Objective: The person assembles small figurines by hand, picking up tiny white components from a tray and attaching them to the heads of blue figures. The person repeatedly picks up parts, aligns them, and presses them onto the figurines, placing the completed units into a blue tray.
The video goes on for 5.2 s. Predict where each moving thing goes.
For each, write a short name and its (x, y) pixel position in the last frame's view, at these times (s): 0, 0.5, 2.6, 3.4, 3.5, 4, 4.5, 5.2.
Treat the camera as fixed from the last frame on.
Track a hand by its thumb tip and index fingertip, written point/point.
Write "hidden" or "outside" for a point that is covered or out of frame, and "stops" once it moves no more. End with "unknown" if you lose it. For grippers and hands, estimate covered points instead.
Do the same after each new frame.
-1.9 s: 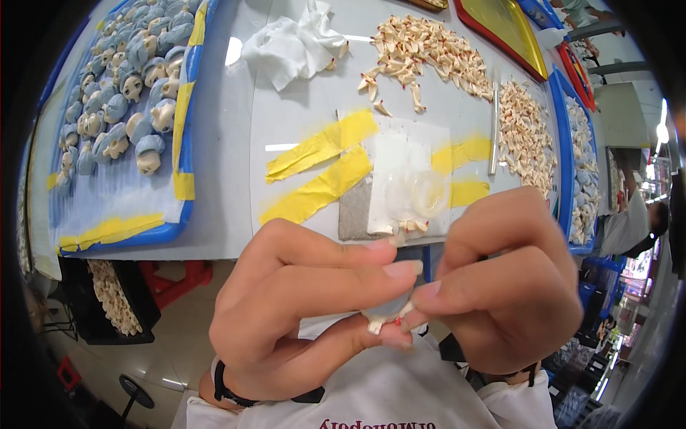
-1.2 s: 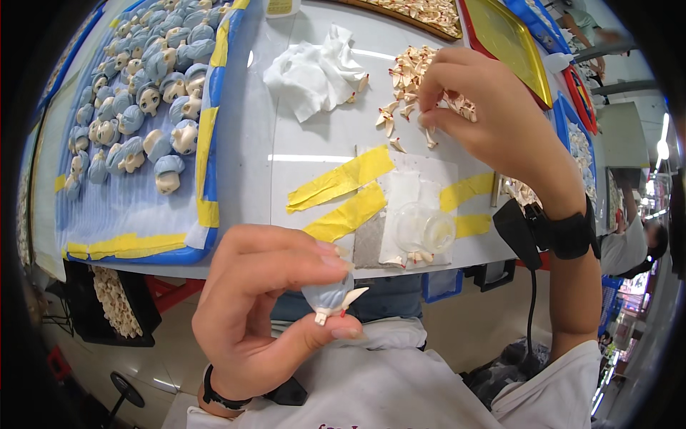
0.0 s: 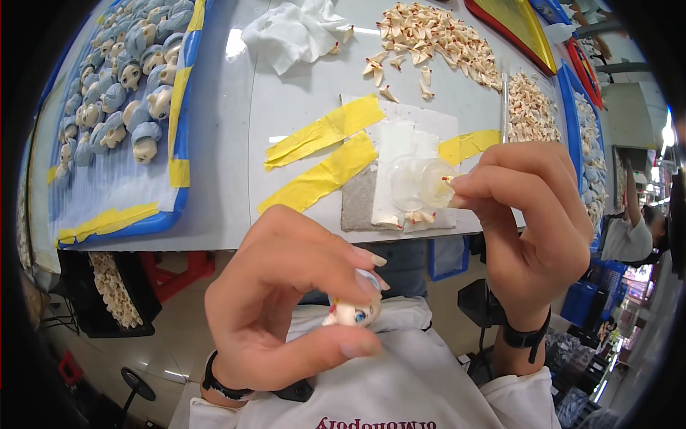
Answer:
blue-haired figurine head: (355, 304) (368, 287) hidden hidden hidden hidden hidden hidden
blue-haired figurine head: hidden hidden hidden hidden hidden (140, 266) (267, 291) (292, 262)
tiny cream ear piece: (332, 306) (340, 270) hidden hidden hidden hidden hidden hidden
tiny cream ear piece: (449, 181) (487, 216) hidden hidden hidden hidden hidden hidden
tiny cream ear piece: hidden hidden hidden hidden (560, 120) (594, 220) (512, 184) (446, 187)
left hand: (380, 355)/(345, 298) (395, 342)/(374, 238) unknown
right hand: (473, 191)/(480, 180) (480, 234)/(501, 215) (593, 183)/(597, 166) (558, 137)/(557, 132) (565, 132)/(564, 126) (591, 223)/(602, 212) (520, 189)/(532, 174) (479, 181)/(478, 162)

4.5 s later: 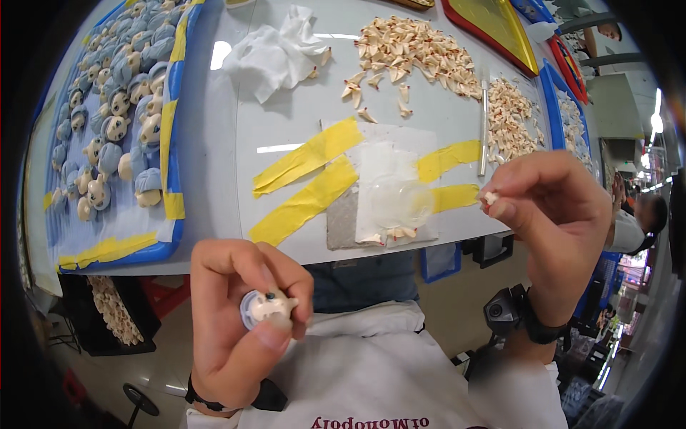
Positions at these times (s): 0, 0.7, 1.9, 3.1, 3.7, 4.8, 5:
blue-haired figurine head: (266, 311) (290, 286) (380, 325) (298, 316) (304, 308) (318, 304) (308, 301)
tiny cream ear piece: (489, 198) (425, 205) (412, 349) (327, 315) (316, 316) (318, 318) (301, 316)
tiny cream ear piece: hidden hidden hidden (447, 81) (525, 113) (526, 178) (524, 175)
left hand: (290, 323)/(264, 275) (306, 315)/(283, 251) (399, 366)/(383, 301) (341, 323)/(315, 278) (331, 327)/(307, 282) (338, 334)/(309, 283) (341, 342)/(292, 278)
right hand: (496, 202)/(508, 188) (457, 196)/(454, 181) (409, 343)/(443, 332) (459, 86)/(458, 70) (536, 119)/(537, 105) (533, 184)/(541, 174) (522, 177)/(533, 165)

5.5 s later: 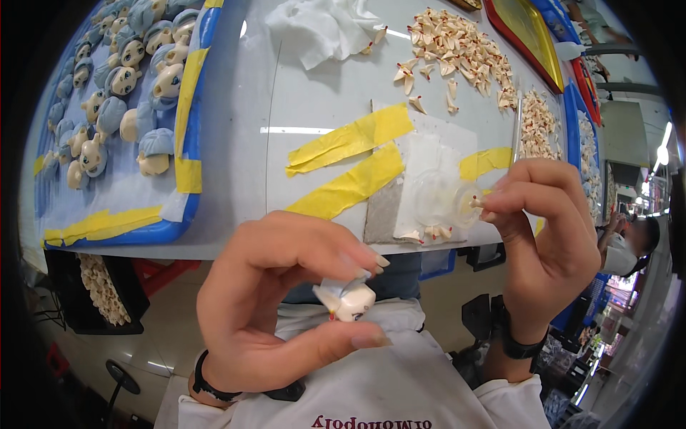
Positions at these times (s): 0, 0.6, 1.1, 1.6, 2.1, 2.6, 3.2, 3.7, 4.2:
blue-haired figurine head: (348, 297) (387, 312) (416, 335) (407, 333) (575, 228) (588, 203) hidden hidden hidden
tiny cream ear piece: (329, 301) (360, 294) (387, 346) (386, 346) hidden hidden hidden hidden hidden
tiny cream ear piece: (477, 202) (493, 228) (454, 333) (433, 330) hidden hidden hidden hidden hidden
left hand: (388, 340)/(343, 272) (408, 367)/(371, 252) (457, 387)/(403, 278) (431, 382)/(394, 297) (493, 373)/(375, 204) unknown
right hand: (493, 211)/(504, 203) (495, 234)/(517, 227) (456, 335)/(487, 325) (431, 337)/(467, 331) (567, 246)/(580, 205) (593, 220)/(599, 196) (557, 187)/(560, 178) (576, 175)/(577, 169) (582, 173)/(584, 165)

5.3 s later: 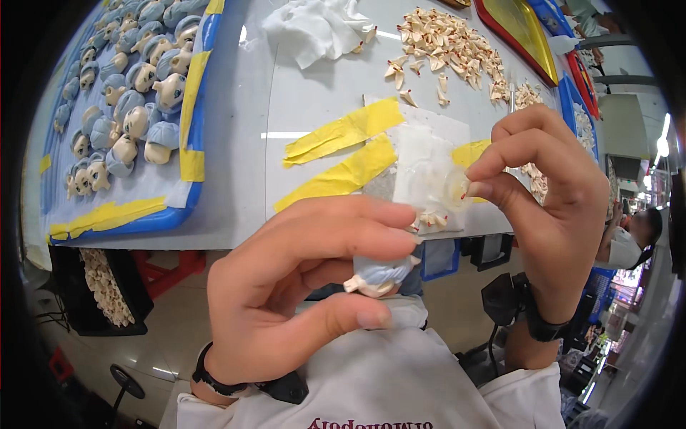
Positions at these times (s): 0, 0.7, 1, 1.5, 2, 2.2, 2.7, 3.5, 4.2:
blue-haired figurine head: (381, 272) (438, 318) (422, 305) (363, 282) (363, 281) (354, 294) (350, 288) (386, 287) (364, 303)
tiny cream ear piece: (467, 191) (454, 324) (444, 306) (385, 290) (385, 291) (374, 303) (370, 299) (406, 297) (364, 304)
tiny cream ear piece: hidden hidden hidden (474, 54) (516, 64) (518, 59) (522, 42) (517, 104) (497, 186)
left hand: (408, 327)/(378, 228) (439, 346)/(436, 290) (433, 344)/(417, 263) (394, 322)/(365, 248) (395, 327)/(358, 244) (397, 336)/(345, 248) (377, 323)/(356, 250) (413, 327)/(391, 255) (402, 349)/(363, 281)
right hand: (491, 191)/(498, 175) (463, 296)/(483, 307) (526, 249)/(550, 238) (480, 65)/(475, 49) (528, 66)/(523, 58) (531, 54)/(523, 49) (537, 49)/(531, 38) (526, 309)/(531, 290) (502, 197)/(518, 184)

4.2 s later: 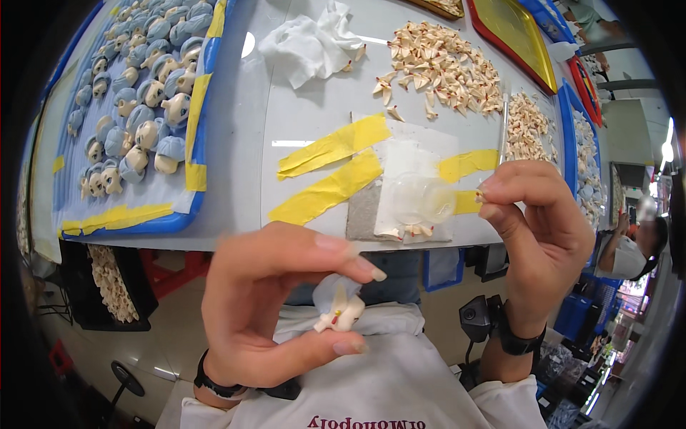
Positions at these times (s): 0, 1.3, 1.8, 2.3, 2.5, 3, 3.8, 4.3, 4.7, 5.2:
blue-haired figurine head: (339, 302) (387, 315) (608, 203) hidden hidden hidden hidden hidden hidden hidden
blue-haired figurine head: hidden hidden hidden hidden hidden (117, 148) (80, 215) (333, 272) (392, 281) (405, 322)
tiny cream ear piece: (480, 197) (404, 313) hidden hidden hidden hidden hidden hidden hidden hidden
tiny cream ear piece: hidden hidden hidden hidden hidden hidden (530, 220) (446, 205) (495, 291) (420, 327)
left hand: (375, 348)/(336, 282) (405, 359)/(381, 280) (200, 197)/(156, 118) (150, 136)/(150, 88) (133, 169)/(132, 123) (104, 159)/(107, 136) (43, 233)/(75, 173) (375, 320)/(332, 233) (407, 325)/(399, 263) (411, 340)/(408, 296)
right hand: (486, 208)/(500, 195) (416, 322)/(428, 309) (596, 212)/(600, 196) (547, 158)/(547, 140) (540, 147)/(541, 137) (573, 223)/(575, 215) (525, 222)/(540, 210) (477, 205)/(492, 188) (482, 303)/(514, 277) (428, 308)/(453, 316)

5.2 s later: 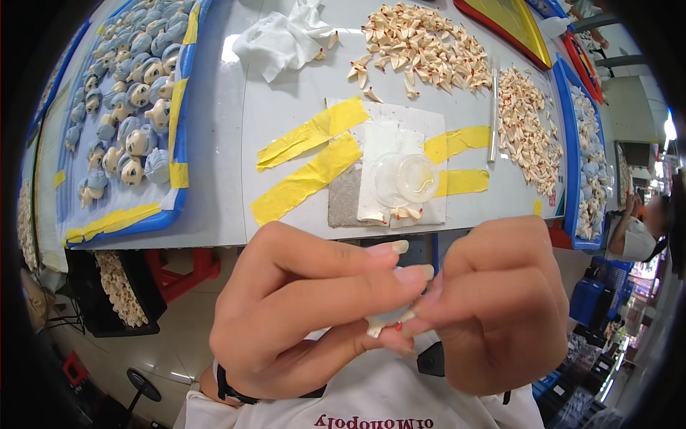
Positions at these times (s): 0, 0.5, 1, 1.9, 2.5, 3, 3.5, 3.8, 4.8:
blue-haired figurine head: (390, 312) (317, 277) (251, 260) (298, 267) (340, 283) (333, 289) (608, 178) hidden hidden
tiny cream ear piece: (406, 317) (337, 290) (229, 268) (275, 284) (306, 293) (304, 292) hidden hidden hidden
tiny cream ear piece: hidden hidden hidden (425, 177) (398, 297) (366, 296) hidden hidden hidden
left hand: (400, 332)/(390, 284) (360, 330)/(305, 250) (299, 330)/(230, 212) (302, 324)/(283, 250) (338, 347)/(313, 234) (345, 351)/(324, 243) (123, 196)/(94, 150) (116, 165)/(110, 128) (103, 181)/(77, 150)
right hand: (418, 296)/(440, 304) (465, 103)/(454, 75) (557, 133)/(559, 126) (465, 182)/(462, 172) (403, 305)/(433, 283) (390, 302)/(386, 293) (596, 184)/(603, 162) (571, 154)/(570, 133) (561, 127)/(556, 117)

